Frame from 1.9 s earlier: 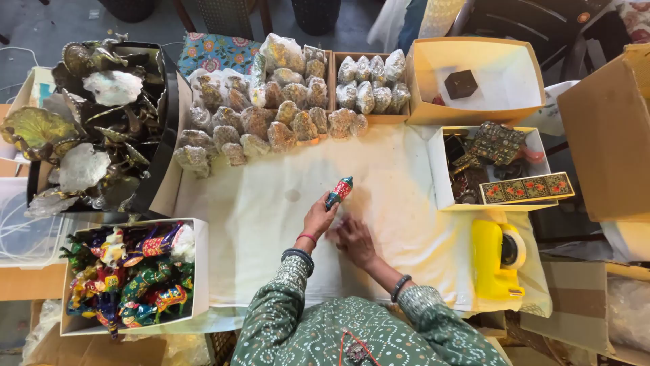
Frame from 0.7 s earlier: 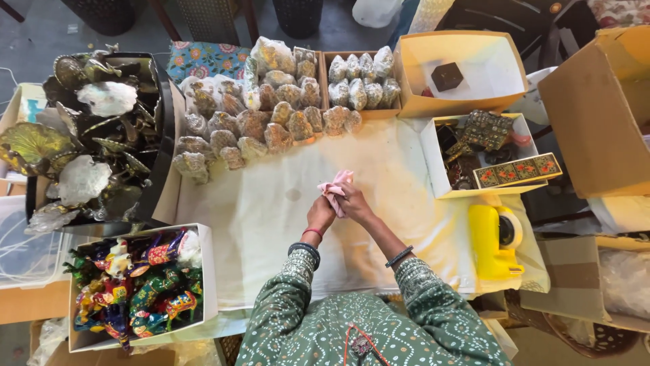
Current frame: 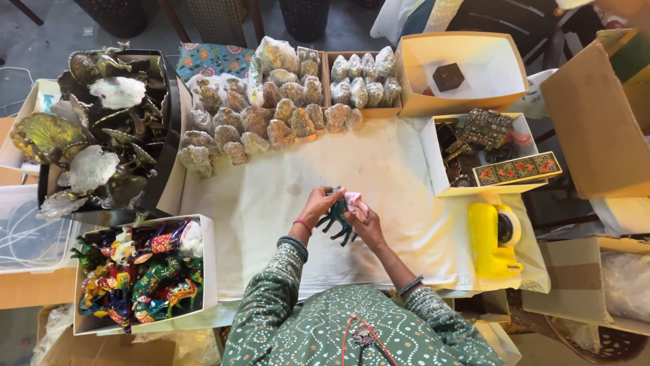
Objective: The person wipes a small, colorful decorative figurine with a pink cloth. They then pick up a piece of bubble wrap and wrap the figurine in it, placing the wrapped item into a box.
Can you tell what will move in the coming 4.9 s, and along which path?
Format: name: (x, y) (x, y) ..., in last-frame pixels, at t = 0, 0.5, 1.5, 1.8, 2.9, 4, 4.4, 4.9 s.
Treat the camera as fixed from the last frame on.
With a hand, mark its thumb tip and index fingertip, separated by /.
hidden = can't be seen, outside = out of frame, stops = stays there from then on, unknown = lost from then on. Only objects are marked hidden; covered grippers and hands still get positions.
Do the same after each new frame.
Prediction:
teal painted animal figurine: (339, 217) (348, 228) (344, 217) (344, 237) (342, 193) (325, 206) (330, 207) (337, 201)
pink cloth: (355, 205) (369, 207) (353, 225) (346, 196) (350, 197) (341, 196) (334, 185) (350, 199)
left hand: (343, 189)/(342, 197) (345, 212)/(327, 193) (351, 249)/(335, 216) (352, 252)/(332, 214) (350, 208)/(352, 193) (338, 216)/(329, 195) (345, 217)/(336, 199) (348, 208)/(323, 183)
right hand: (348, 215)/(351, 202) (364, 204)/(367, 200) (346, 238)/(345, 222) (332, 206)/(335, 199) (351, 185)/(352, 178) (337, 205)/(336, 195) (331, 193)/(329, 188) (348, 210)/(345, 194)

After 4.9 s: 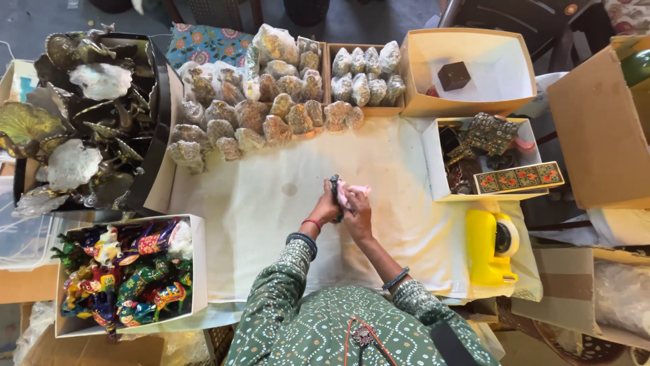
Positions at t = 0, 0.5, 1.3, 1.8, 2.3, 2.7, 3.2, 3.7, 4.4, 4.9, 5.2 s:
teal painted animal figurine: (336, 195) (339, 186) (339, 196) (330, 184) (317, 194) (340, 201) (341, 193) (348, 187) (348, 182) (344, 186) (341, 188)
pink cloth: (350, 194) (345, 167) (344, 168) (341, 185) (334, 195) (360, 183) (353, 167) (356, 164) (360, 206) (347, 165) (342, 160)
left hand: (347, 203)/(322, 177) (354, 205)/(326, 172) (356, 207)/(332, 172) (348, 216)/(320, 176) (329, 202)/(300, 173) (326, 192)/(321, 189) (340, 195)/(337, 193) (343, 205)/(337, 200) (341, 197)/(335, 192) stops
right hand: (348, 206)/(345, 189) (343, 178)/(340, 162) (330, 171)/(340, 161) (326, 194)/(342, 179) (324, 209)/(329, 192) (349, 188)/(348, 178) (340, 177)/(340, 172) (352, 164)/(350, 162) (351, 217)/(352, 205) (337, 174)/(339, 170) (336, 164)/(339, 161)

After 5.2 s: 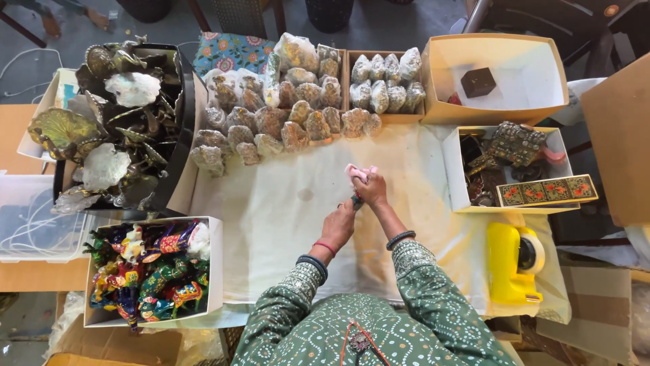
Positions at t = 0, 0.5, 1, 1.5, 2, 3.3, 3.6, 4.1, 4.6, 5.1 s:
teal painted animal figurine: (356, 201) (360, 196) (358, 197) (358, 194) (351, 193) (327, 208) (330, 207) (334, 207) (333, 207) (332, 217)
pink cloth: (359, 173) (368, 174) (378, 186) (369, 223) (373, 196) (339, 173) (353, 188) (373, 195) (353, 194) (338, 186)
left hand: (353, 211)/(349, 207) (353, 212)/(347, 206) (350, 211)/(345, 206) (352, 210)/(345, 204) (345, 207)/(337, 204) (325, 221)/(327, 229) stops
right hand: (353, 176)/(356, 174) (371, 171)/(367, 170) (375, 188)/(379, 184) (354, 242)/(350, 230) (361, 203)/(365, 192) (326, 185)/(327, 176) (342, 202)/(339, 188) (360, 201)/(366, 194) (342, 202)/(347, 197) (329, 197)/(327, 184)

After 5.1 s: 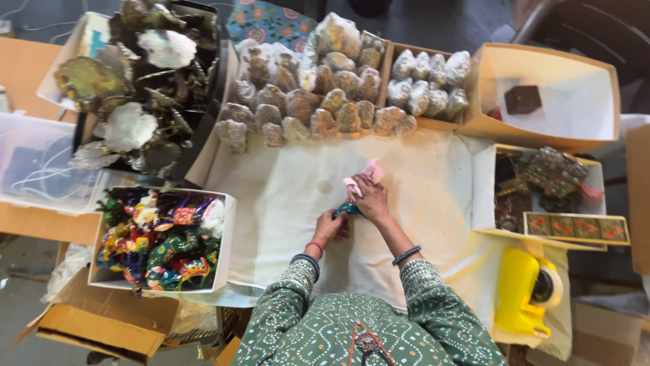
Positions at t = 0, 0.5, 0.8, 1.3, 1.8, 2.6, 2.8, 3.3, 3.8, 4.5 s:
teal painted animal figurine: (349, 207) (361, 212) (361, 211) (380, 214) (374, 204) (370, 201) (359, 204) (364, 191) (369, 201) (360, 197)
pink cloth: (364, 178) (374, 182) (375, 181) (395, 203) (413, 200) (406, 213) (383, 190) (368, 206) (408, 196) (389, 190)
left hand: (345, 211)/(345, 218) (346, 211)/(345, 212) (346, 216)/(348, 205) (361, 215)/(360, 206) (359, 212)/(356, 219) (357, 208)/(353, 216) (357, 209)/(353, 216) (352, 213)/(354, 210) (357, 208)/(353, 216) (356, 205)/(353, 214)
right hand: (352, 188)/(352, 175) (369, 180)/(374, 184) (372, 178)/(378, 186) (390, 199)/(385, 205) (410, 196)/(426, 189) (393, 221)/(395, 208) (367, 203)/(371, 186) (369, 220)/(357, 206) (391, 204)/(396, 190) (371, 207)/(374, 191)

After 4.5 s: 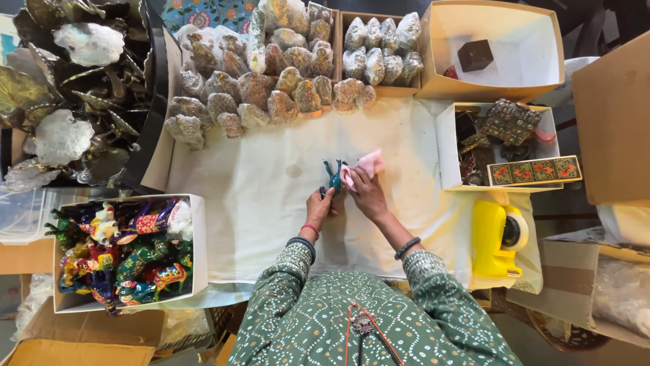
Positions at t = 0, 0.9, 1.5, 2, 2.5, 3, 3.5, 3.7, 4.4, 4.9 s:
teal painted animal figurine: (336, 179) (331, 185) (332, 192) (335, 193) (338, 211) (340, 205) (334, 192) (339, 194) (335, 186) (335, 190)
pink cloth: (364, 168) (359, 191) (351, 173) (380, 182) (353, 177) (363, 176) (366, 198) (376, 178) (360, 198) (358, 192)
left hand: (334, 188)/(332, 197) (322, 169)/(328, 161) (324, 179)/(325, 168) (314, 169)/(334, 171) (330, 177)/(354, 198) (322, 184)/(352, 193) (315, 178)/(340, 171) (316, 177)/(342, 171) (322, 173)/(332, 163) (330, 178)/(324, 170)
right hand: (348, 188)/(349, 171) (348, 191)/(356, 183) (338, 187)/(338, 178) (379, 180)/(378, 176) (344, 182)/(347, 179) (352, 172)/(361, 183) (360, 189)/(364, 198) (371, 180)/(373, 178) (346, 211)/(349, 198) (340, 198)/(352, 192)

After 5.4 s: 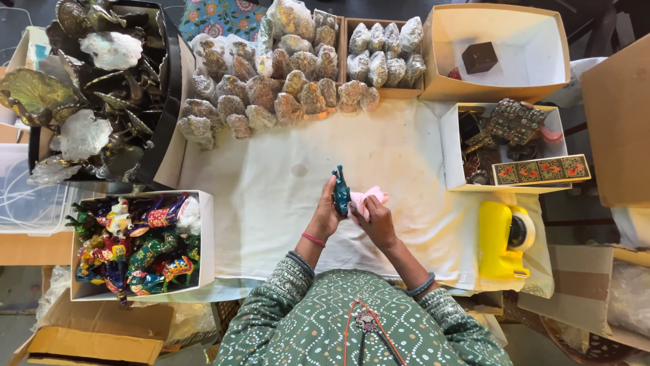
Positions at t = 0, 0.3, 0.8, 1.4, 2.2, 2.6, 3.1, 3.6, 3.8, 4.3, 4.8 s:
teal painted animal figurine: (341, 192) (338, 195) (340, 197) (332, 177) (334, 177) (335, 185) hidden hidden hidden (336, 185) (338, 186)
pink cloth: (367, 200) (386, 201) (360, 203) (394, 192) (371, 193) (346, 171) (324, 168) (328, 174) (323, 166) (347, 177) (377, 213)
left hand: (332, 177)/(341, 178) (323, 176)/(335, 182) (331, 179)/(331, 182) (336, 183)/(307, 155) (335, 188)/(323, 160) (331, 199)/(324, 179) (331, 201)/(324, 183) (328, 200)/(323, 182) (329, 200)/(325, 182) (333, 201)/(325, 181) (336, 198)/(325, 180)
right hand: (352, 210)/(361, 205) (385, 194)/(385, 194) (347, 214)/(351, 203) (395, 184)/(397, 178) (363, 206)/(363, 191) (350, 180)/(346, 170) (329, 181)/(324, 165) (333, 188)/(329, 171) (332, 174)/(325, 159) (345, 185)/(349, 172) (378, 222)/(378, 206)

